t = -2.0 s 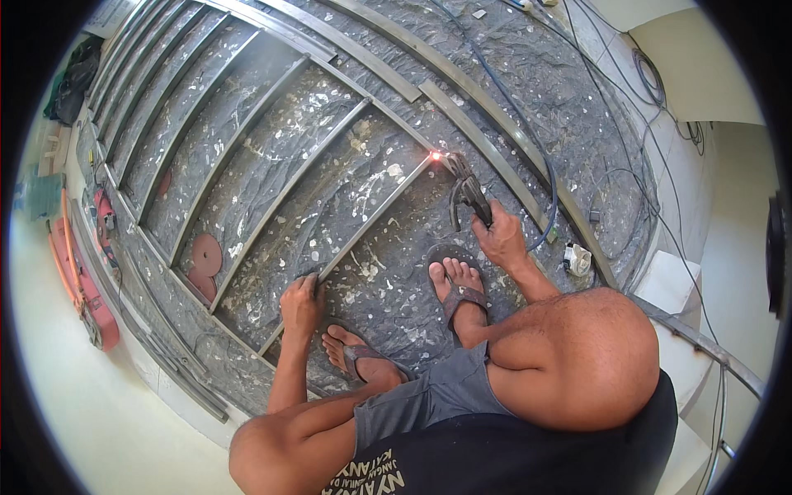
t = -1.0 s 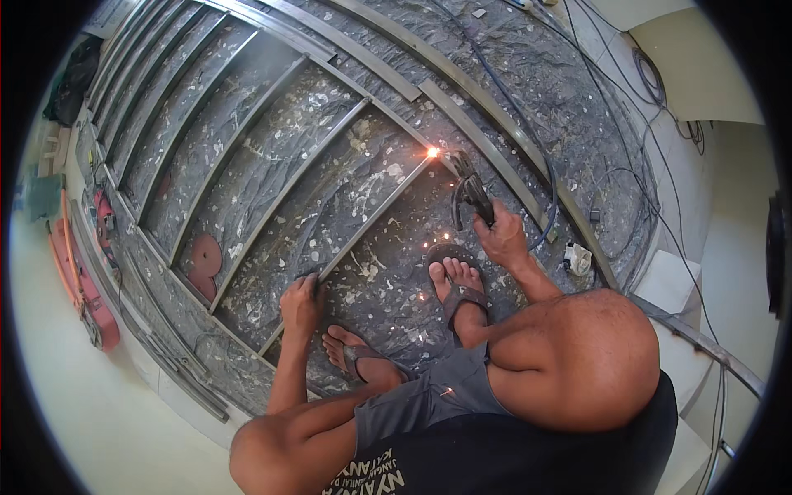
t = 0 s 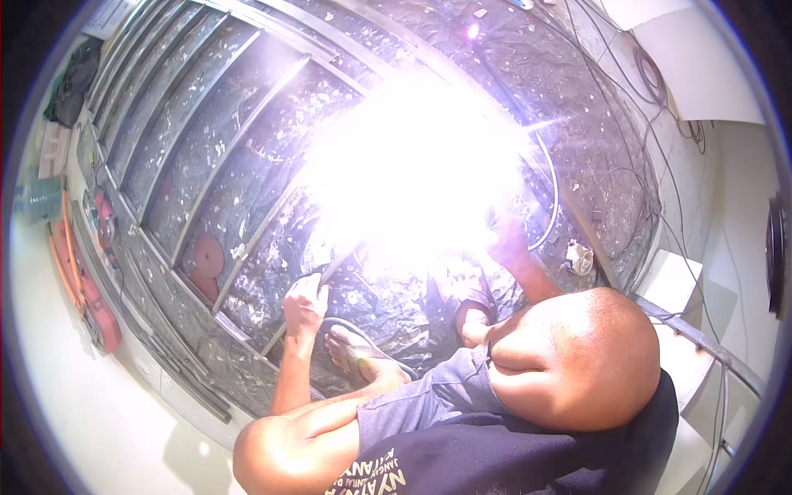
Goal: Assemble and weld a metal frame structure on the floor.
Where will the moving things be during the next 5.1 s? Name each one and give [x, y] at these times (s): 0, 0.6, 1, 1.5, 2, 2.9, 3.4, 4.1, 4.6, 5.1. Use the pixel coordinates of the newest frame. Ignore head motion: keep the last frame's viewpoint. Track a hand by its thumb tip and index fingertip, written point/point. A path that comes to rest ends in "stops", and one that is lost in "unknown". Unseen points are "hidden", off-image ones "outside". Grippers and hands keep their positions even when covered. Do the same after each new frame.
black welding electrode holder: hidden [514, 150] [519, 150] [581, 143] [567, 114] [580, 124] [571, 112] stops
white tape measure: [579, 257] [579, 257] [579, 257] [579, 257] [579, 257] [579, 257] [579, 257] [591, 180] [383, 320] [509, 279]
left hand: [325, 285]/[319, 274] [332, 278]/[323, 269] [339, 273]/[329, 269] [357, 252]/[348, 249] [343, 280]/[328, 263] [355, 361]/[342, 353] [328, 331]/[315, 319] [321, 292]/[313, 282] [377, 324]/[376, 313] [270, 259]/[259, 246]
right hand: [479, 218]/[488, 211] [509, 184]/[519, 180] [520, 183]/[532, 178] [589, 177]/[602, 170] [574, 130]/[581, 111] [605, 163]/[606, 157] [585, 245]/[590, 231] [591, 214]/[582, 159] [386, 343]/[366, 304] [485, 272]/[489, 266]

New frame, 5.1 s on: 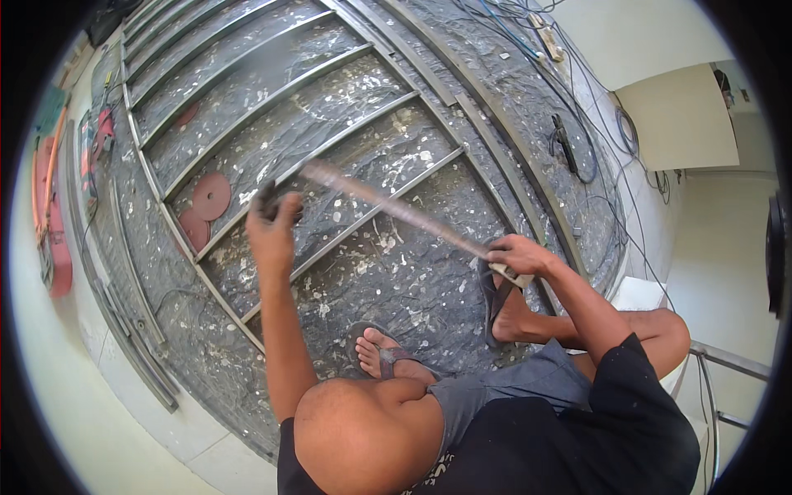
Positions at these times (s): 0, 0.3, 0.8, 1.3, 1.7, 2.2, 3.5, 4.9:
white tape measure: [511, 270] [542, 274] [524, 262] [520, 264] [517, 277] [388, 351] [337, 386] [409, 315]
left hand: [299, 194]/[284, 185] [355, 234]/[337, 218] [345, 240]/[339, 230] [345, 240]/[340, 229] [359, 246]/[346, 234] [322, 320]/[325, 320] [267, 360]/[260, 360] [326, 220]/[335, 232]
right hand: [493, 258]/[492, 257] [530, 250]/[530, 248] [511, 236]/[512, 237] [508, 235]/[510, 236] [503, 251]/[504, 258] [356, 339]/[357, 343] [311, 367]/[311, 368] [379, 293]/[379, 302]

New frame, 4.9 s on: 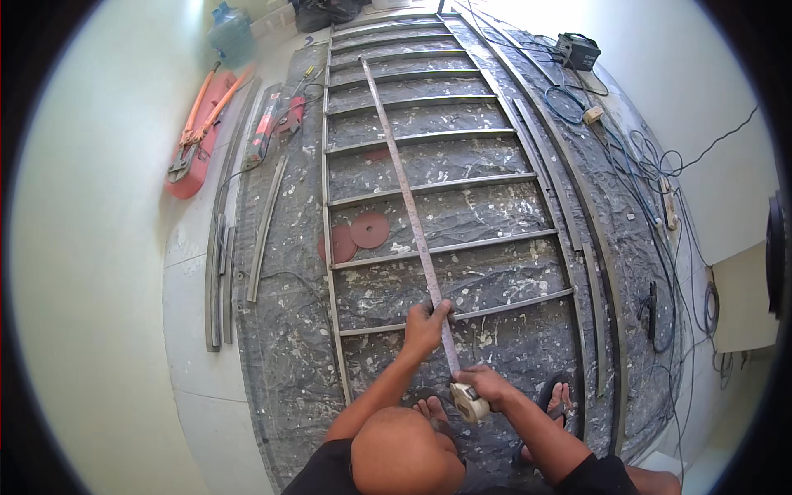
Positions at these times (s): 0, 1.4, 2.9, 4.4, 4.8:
white tape measure: [469, 401] [453, 433] [405, 404] [365, 405] [363, 406]
left hand: [449, 299]/[448, 311] [394, 227]/[391, 236] [364, 210]/[369, 220] [331, 343]/[328, 342] [335, 343]/[332, 342]
right hand: [455, 374]/[449, 381] [443, 410]/[438, 414] [394, 376]/[389, 385] [360, 379]/[357, 383] [359, 379]/[356, 383]

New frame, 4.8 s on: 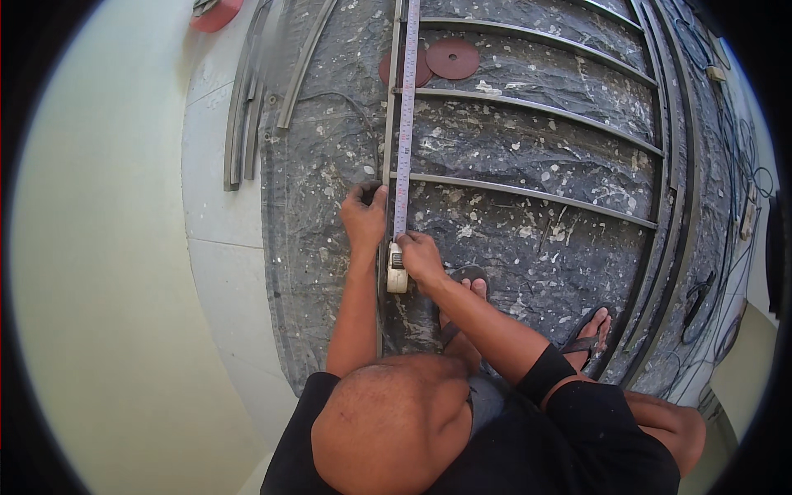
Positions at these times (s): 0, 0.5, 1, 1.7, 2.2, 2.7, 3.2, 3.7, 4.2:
white tape measure: [396, 269] [395, 267] [394, 267] [393, 268] [404, 272] [625, 342] [616, 332] [602, 314] [618, 294]
left hand: [381, 186]/[378, 185] [382, 186]/[379, 185] [379, 187]/[376, 187] [378, 186]/[377, 188] [377, 181]/[373, 183] [591, 153]/[581, 148] [530, 243]/[523, 227] [472, 251]/[466, 242] [463, 243]/[460, 237]

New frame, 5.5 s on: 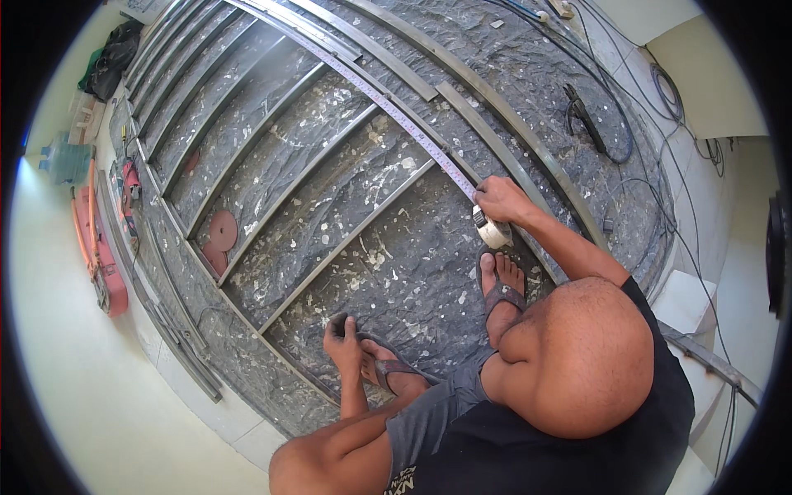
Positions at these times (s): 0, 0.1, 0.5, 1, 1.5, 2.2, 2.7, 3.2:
white tape measure: [491, 228] [492, 228] [484, 227] [518, 242] [465, 307] [493, 274] [465, 294] [450, 347]
left hand: [348, 319]/[346, 316] [349, 318]/[347, 315] [349, 320]/[345, 317] [287, 336]/[278, 341] [264, 326]/[266, 330] [259, 326]/[254, 331] [381, 221]/[380, 203] [170, 259]/[185, 241]
right hand: [476, 195]/[482, 196] [478, 194]/[483, 197] [473, 195]/[480, 196] [498, 205]/[492, 216] [437, 270]/[438, 283] [457, 264]/[445, 259] [445, 284]/[429, 257] [474, 383]/[474, 364]

